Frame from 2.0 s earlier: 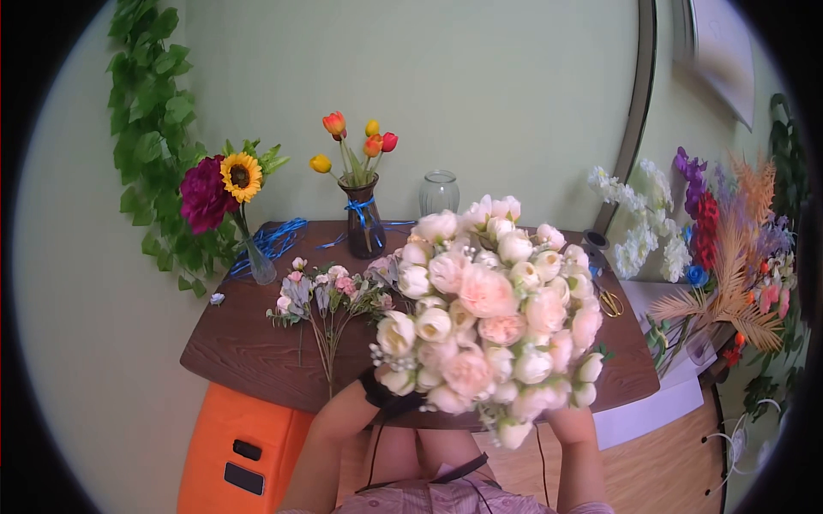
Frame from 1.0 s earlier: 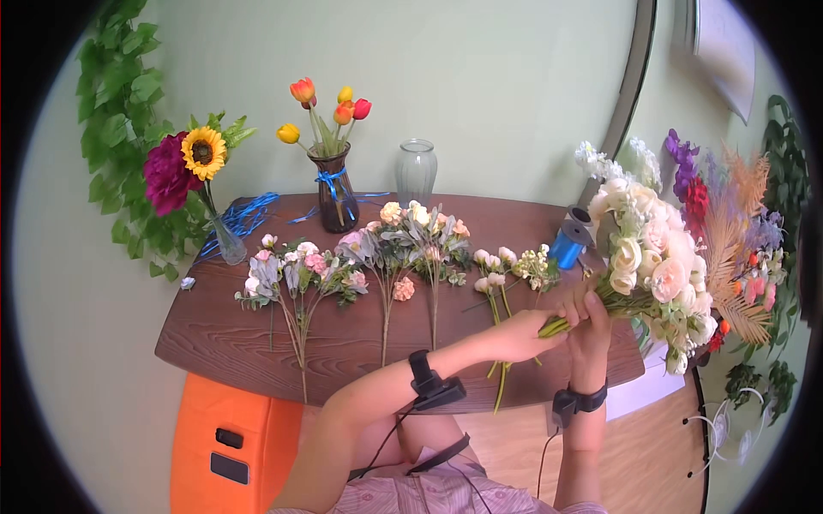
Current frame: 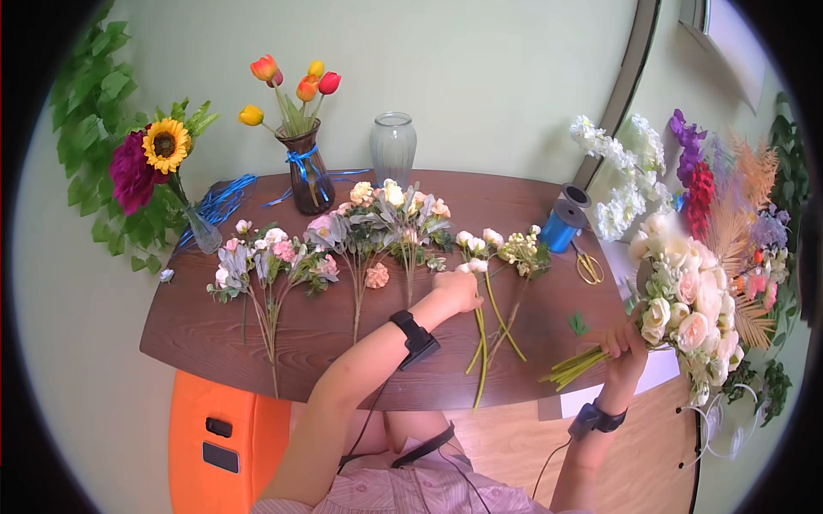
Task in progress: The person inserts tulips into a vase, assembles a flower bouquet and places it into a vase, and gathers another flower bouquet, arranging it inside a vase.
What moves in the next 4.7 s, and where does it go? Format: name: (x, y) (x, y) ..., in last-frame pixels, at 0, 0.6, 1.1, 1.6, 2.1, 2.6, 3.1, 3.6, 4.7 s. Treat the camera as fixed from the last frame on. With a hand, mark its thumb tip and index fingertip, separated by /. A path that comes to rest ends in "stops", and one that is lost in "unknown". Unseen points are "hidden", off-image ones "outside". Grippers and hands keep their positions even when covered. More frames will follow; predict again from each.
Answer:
large pink and white bouquet: (679, 308) (667, 296) (655, 286) (630, 280) (611, 281) (605, 277) (598, 272) (590, 268) (567, 264)
small pink flower bunch with gray leaves: (267, 270) (267, 270) (267, 270) (267, 270) (251, 266) (207, 243) (205, 263) (198, 275) (188, 289)
single pale pink flower stem: (243, 227) (243, 227) (243, 227) (243, 227) (243, 227) (243, 227) (243, 227) (243, 227) (263, 226)
white bud stem: (469, 269) (454, 261) stops
left hand: (479, 300)/(466, 295) (439, 264)/(417, 268) (362, 263)/(342, 273) (276, 316)/(254, 311) (252, 319)/(236, 307) (220, 304)/(216, 299) (212, 304)/(210, 307) (206, 318)/(200, 314) (254, 312)/(247, 300)
right hand: (628, 327)/(631, 322) (617, 316)/(619, 314) (608, 316)/(607, 309) (581, 314)/(581, 316) (560, 319)/(561, 322) (554, 321)/(554, 319) (546, 317)/(545, 312) (537, 311)/(538, 318) (516, 313)/(509, 312)

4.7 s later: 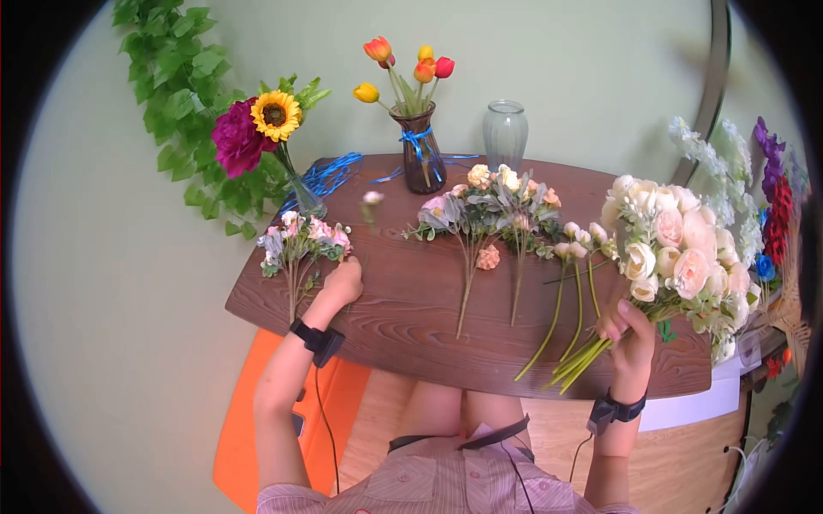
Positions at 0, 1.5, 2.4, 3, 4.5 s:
large pink and white bouquet: (671, 260) (650, 211) (592, 222) (587, 236) (702, 172)
single pale pink flower stem: (372, 200) (504, 148) (529, 214) (537, 256) hidden
left hand: (357, 282)/(351, 269) (482, 265)/(474, 262) (544, 299)/(539, 291) (530, 297)/(536, 278) (502, 248)/(482, 237)
right hand: (623, 303)/(617, 301) (595, 250)/(597, 255) (534, 289)/(548, 253) (574, 289)/(550, 277) (643, 205)/(648, 192)

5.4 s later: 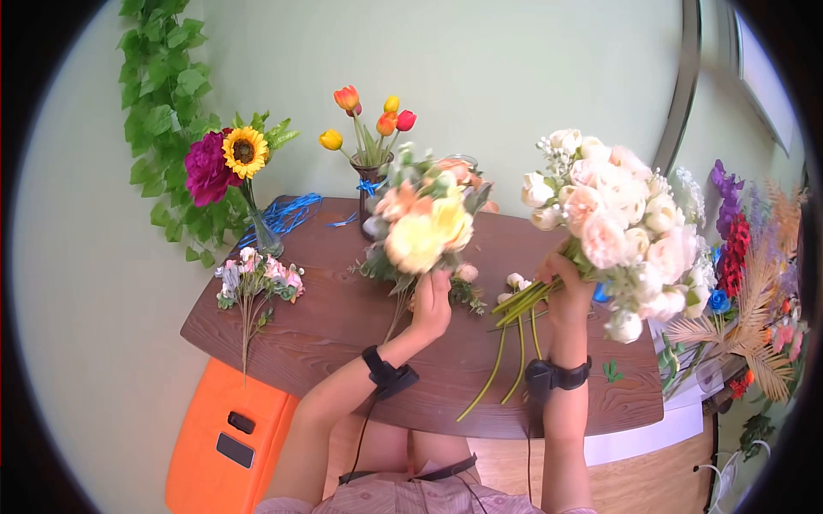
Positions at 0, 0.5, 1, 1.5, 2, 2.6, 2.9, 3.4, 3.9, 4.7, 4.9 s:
large pink and white bouquet: (615, 229) (581, 256) (573, 257) (568, 255) (531, 281) (530, 282) (519, 281) (506, 278) (510, 284) (493, 303) (485, 311)
peach and orange rose bunch: (431, 221) hidden hidden hidden hidden hidden hidden hidden hidden hidden (365, 317)
right hand: (552, 263)/(560, 251) (530, 289)/(535, 283) (513, 291)/(517, 286) (494, 286)/(498, 276) (524, 371)/(524, 357) (521, 384)/(518, 365) (505, 378)/(505, 369) (466, 284)/(467, 279) (496, 346)/(496, 335) unknown

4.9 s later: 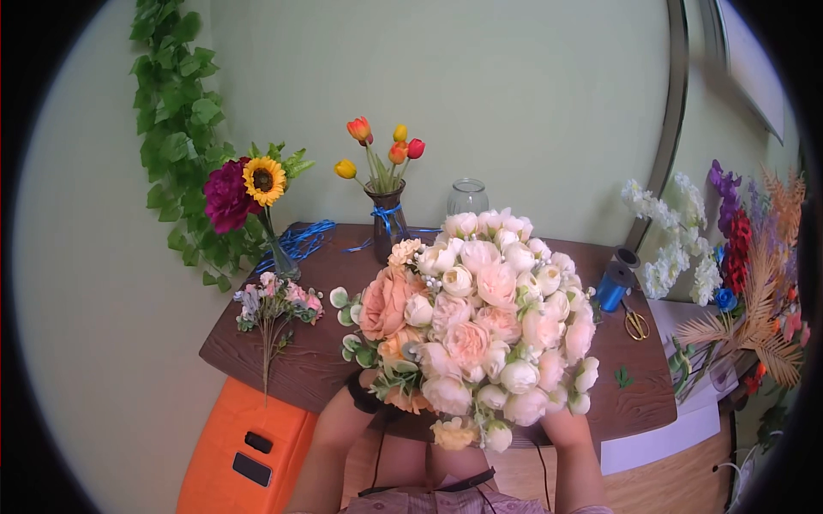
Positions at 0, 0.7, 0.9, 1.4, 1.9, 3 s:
large pink and white bouquet: (499, 324) (483, 293) (471, 283) (390, 269) (286, 289) (286, 299)
peach and orange rose bunch: (388, 334) (381, 323) (386, 328) (353, 340) (259, 352) (255, 363)
mauve and pink rose bunch: hidden hidden hidden hidden (421, 289) (437, 235)
left hand: (395, 388)/(395, 375) (400, 385)/(395, 366) (408, 363)/(401, 344) (394, 352)/(388, 331) (361, 255)/(355, 235) (353, 226)/(364, 219)

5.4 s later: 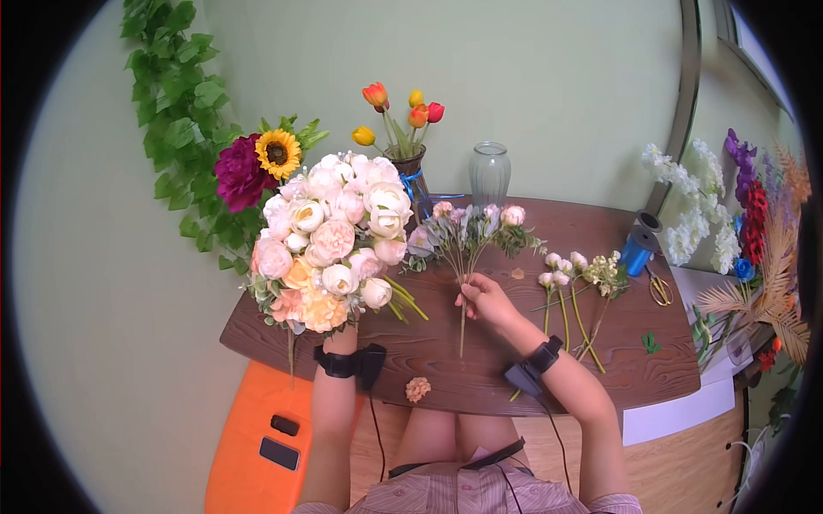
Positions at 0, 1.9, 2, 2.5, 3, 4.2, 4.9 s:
large pink and white bouquet: (334, 242) (375, 250) (371, 251) (372, 259) (359, 274) (396, 324) (379, 329)
peach and orange rose bunch: (298, 298) (316, 307) (319, 310) (342, 326) (329, 347) hidden hidden
mauve and pink rose bunch: (469, 234) (479, 257) (479, 257) (479, 257) (478, 256) (504, 229) (495, 258)
left hand: (360, 389)/(358, 386) (429, 280)/(421, 285) (429, 277)/(419, 284) (416, 292)/(420, 278) (416, 218)/(419, 205) (373, 353)/(376, 332) (367, 375)/(369, 354)
right hand: (465, 285)/(459, 283) (418, 331)/(416, 340) (414, 330)/(415, 329) (419, 314)/(427, 293) (468, 285)/(471, 290) (466, 263)/(459, 266) (468, 269)/(460, 272)

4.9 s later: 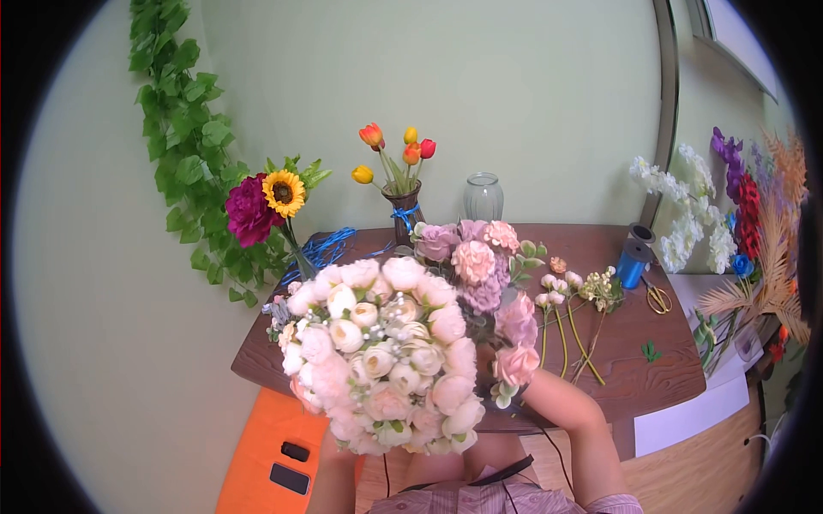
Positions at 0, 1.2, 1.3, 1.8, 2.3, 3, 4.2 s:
large pink and white bouquet: (383, 353) (410, 338) (412, 333) (402, 336) (398, 340) (393, 348) (383, 359)
mauve and pink rose bunch: (486, 283) (492, 278) (495, 278) (492, 285) (490, 286) (483, 291) (450, 290)
left hand: (373, 397)/(374, 377) (381, 410)/(373, 378) (380, 411)/(371, 381) (376, 409)/(366, 382) (365, 387)/(356, 364) (358, 403)/(348, 381) (366, 415)/(350, 385)
right hand: (463, 294)/(456, 297) (458, 303)/(450, 307) (457, 304)/(448, 307) (451, 308)/(442, 313) (450, 311)/(440, 315) (449, 321)/(438, 326) (485, 306)/(476, 282)

